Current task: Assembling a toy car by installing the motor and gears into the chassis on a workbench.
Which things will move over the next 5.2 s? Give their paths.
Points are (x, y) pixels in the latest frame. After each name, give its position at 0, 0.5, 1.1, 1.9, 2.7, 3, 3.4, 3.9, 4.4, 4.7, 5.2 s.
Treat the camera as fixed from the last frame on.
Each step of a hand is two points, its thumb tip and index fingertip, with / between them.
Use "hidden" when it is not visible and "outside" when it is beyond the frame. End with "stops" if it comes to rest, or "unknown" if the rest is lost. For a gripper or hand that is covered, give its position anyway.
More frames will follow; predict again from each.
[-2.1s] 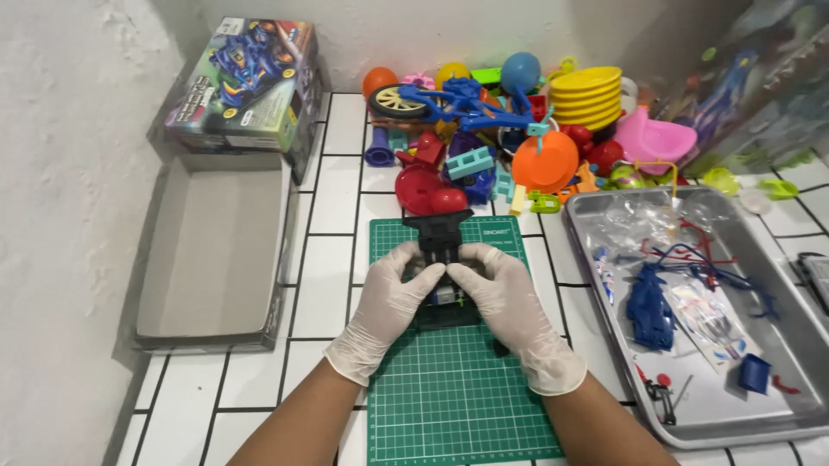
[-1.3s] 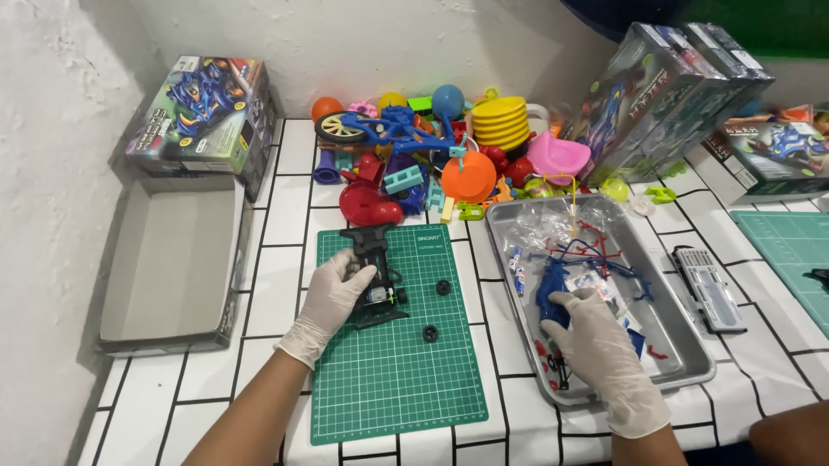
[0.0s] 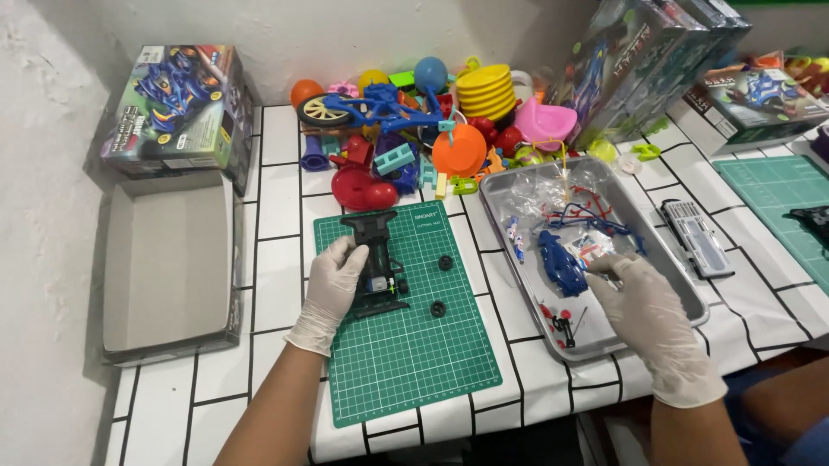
small black wheel: (438, 309) (438, 309) (438, 309) (438, 309) (438, 309) (438, 309) (438, 309) (438, 309) (430, 317) (431, 318) (435, 267)
thin metal axle: (579, 320) hidden hidden (584, 321) (511, 292) (466, 301) hidden hidden hidden hidden (435, 281)
right hand: (590, 279)/(591, 270) (585, 321)/(584, 323) (591, 322)/(599, 320) (612, 329)/(618, 329) (534, 296)/(521, 299) (470, 302)/(480, 303) (453, 296)/(472, 302) (452, 299)/(460, 307) (453, 306)/(453, 324) (456, 304)/(449, 323) (447, 278)/(430, 282)

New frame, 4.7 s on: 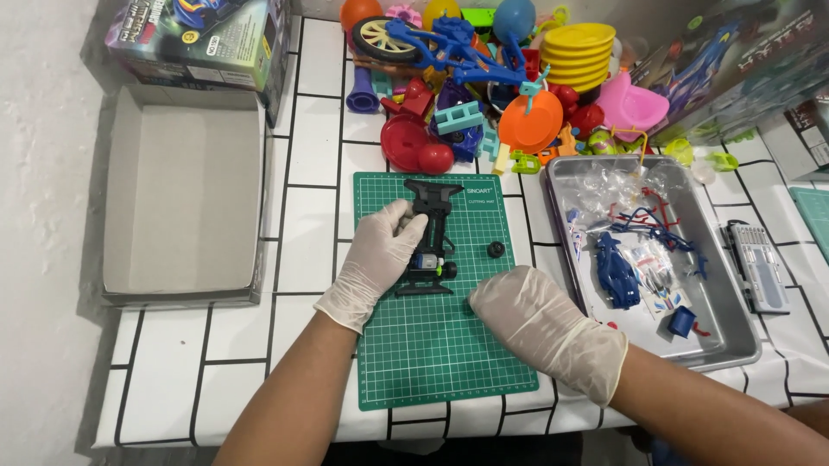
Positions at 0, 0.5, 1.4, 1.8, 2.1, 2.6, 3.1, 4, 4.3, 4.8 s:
black toy car chassis: (430, 237) (430, 236) (427, 226) (424, 223) (423, 231) (424, 235) (421, 235) (415, 228) stops
small black wheel: (471, 306) (497, 257) (492, 150) (485, 167) (491, 168) (507, 177) (499, 182) (488, 183) (484, 180) (491, 184)
thin metal axle: hidden (500, 275) (484, 176) (466, 193) (467, 192) (475, 187) (466, 191) (458, 188) stops
left hand: (423, 220)/(426, 226) (426, 222)/(418, 225) (418, 208)/(420, 205) (419, 197)/(423, 201) (418, 203)/(423, 209) (418, 203)/(430, 200) (415, 205)/(427, 199) (408, 202)/(415, 206) (406, 202)/(408, 213) (414, 199)/(419, 206)
right hand: (503, 297)/(494, 316) (513, 274)/(492, 273) (479, 178)/(498, 137) (484, 178)/(490, 158) (495, 181)/(495, 162) (503, 183)/(507, 172) (496, 189)/(502, 180) (485, 186)/(490, 181) (481, 183)/(488, 179) (484, 190)/(494, 183)

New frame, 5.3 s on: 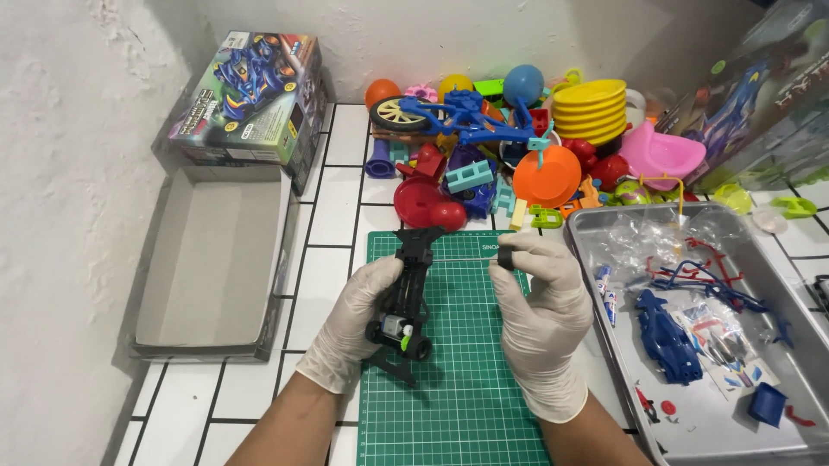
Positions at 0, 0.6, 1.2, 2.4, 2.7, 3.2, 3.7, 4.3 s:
black toy car chassis: (408, 300) (411, 300) (422, 295) (422, 300) (419, 300) (421, 300) (435, 299) (432, 298)
small black wheel: (505, 258) (500, 258) (500, 264) (468, 256) stops
left hand: (402, 269)/(416, 267) (407, 269)/(422, 268) (421, 267)/(427, 275) (423, 275)/(424, 283) (419, 272)/(421, 281) (421, 275)/(424, 282) (421, 277)/(424, 270) (419, 271)/(427, 263)
right hand: (487, 263)/(507, 255) (483, 263)/(505, 260) (467, 261)/(464, 253) (467, 260)/(464, 243) (467, 262)/(462, 249) stops

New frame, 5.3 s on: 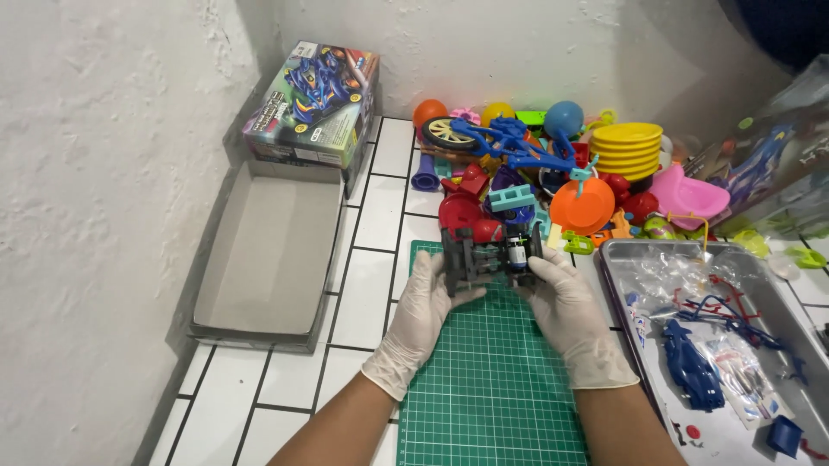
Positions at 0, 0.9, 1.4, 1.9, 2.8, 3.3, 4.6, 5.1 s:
black toy car chassis: (490, 258) (474, 276) (460, 259) (457, 257) (458, 257) (457, 259) stops
small black wheel: (544, 328) (544, 328) (538, 305) (501, 278) (496, 284) (492, 288) stops
left hand: (421, 247)/(470, 245) (487, 295)/(493, 272) (482, 286)/(475, 258) (486, 289)/(475, 254) (486, 288)/(477, 255) (484, 289)/(477, 262) (483, 291)/(481, 267) (483, 291)/(481, 268)
right hand: (529, 258)/(528, 241) (551, 261)/(551, 258) (533, 319)/(526, 301) (504, 286)/(496, 265) (499, 287)/(489, 269) (493, 293)/(486, 275) (496, 279)/(471, 275) (491, 285)/(469, 276)

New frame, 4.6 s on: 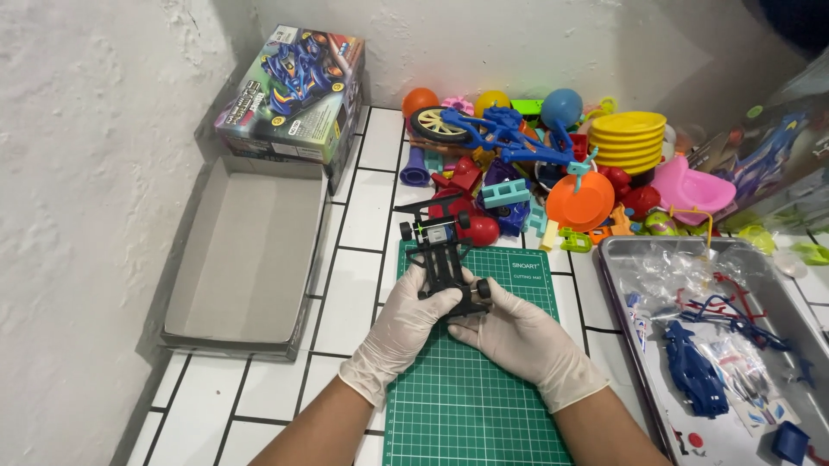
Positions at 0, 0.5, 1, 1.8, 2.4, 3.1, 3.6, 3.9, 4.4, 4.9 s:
left hand: (469, 292)/(468, 266) (469, 292)/(468, 267) (470, 292)/(471, 268) (464, 288)/(469, 270) (439, 261)/(455, 257) (442, 273)/(455, 254) (445, 271)/(459, 251) (442, 271)/(456, 257) (446, 272)/(461, 258) (451, 272)/(464, 256)
right hand: (484, 279)/(458, 274) (479, 285)/(456, 275) (475, 285)/(454, 281) (491, 274)/(456, 269) (489, 291)/(473, 263) (501, 288)/(492, 281) (486, 294)/(483, 269) (493, 284)/(481, 267) (507, 277)/(496, 278) (502, 279)/(496, 281)

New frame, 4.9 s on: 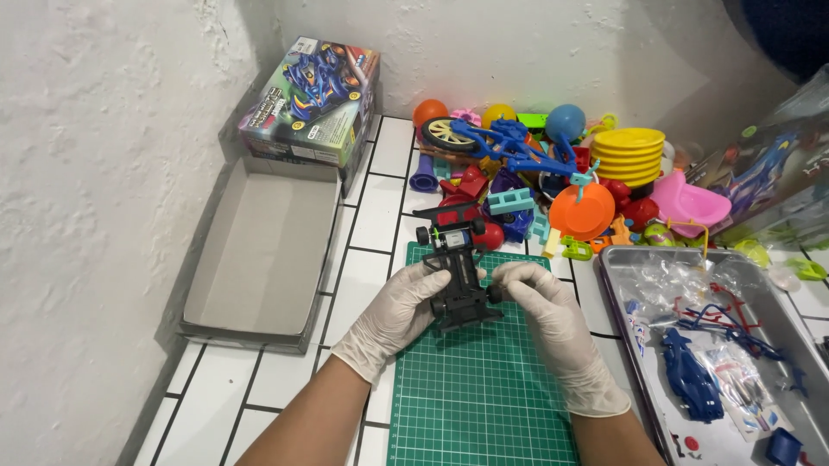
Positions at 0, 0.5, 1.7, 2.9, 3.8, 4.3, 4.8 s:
black toy car chassis: (459, 267) (461, 269) (484, 312) (497, 413) (503, 397) (513, 411) (506, 407)
small black wheel: (438, 307) (441, 307) (466, 349) (528, 348) (463, 345) (474, 358) (464, 360)
small black wheel: (494, 294) (497, 295) (522, 342) (563, 442) (539, 347) (552, 366) (537, 356)
left hand: (461, 271)/(474, 257) (460, 274)/(473, 261) (489, 320)/(503, 297) (445, 438)/(487, 426) (496, 384)/(501, 375) (507, 400)/(517, 392) (494, 393)/(514, 392)
right hand: (509, 281)/(503, 283) (496, 299)/(492, 272) (557, 256)/(529, 243) (577, 390)/(546, 388) (566, 376)/(532, 358) (533, 422)/(526, 420) (540, 414)/(521, 405)

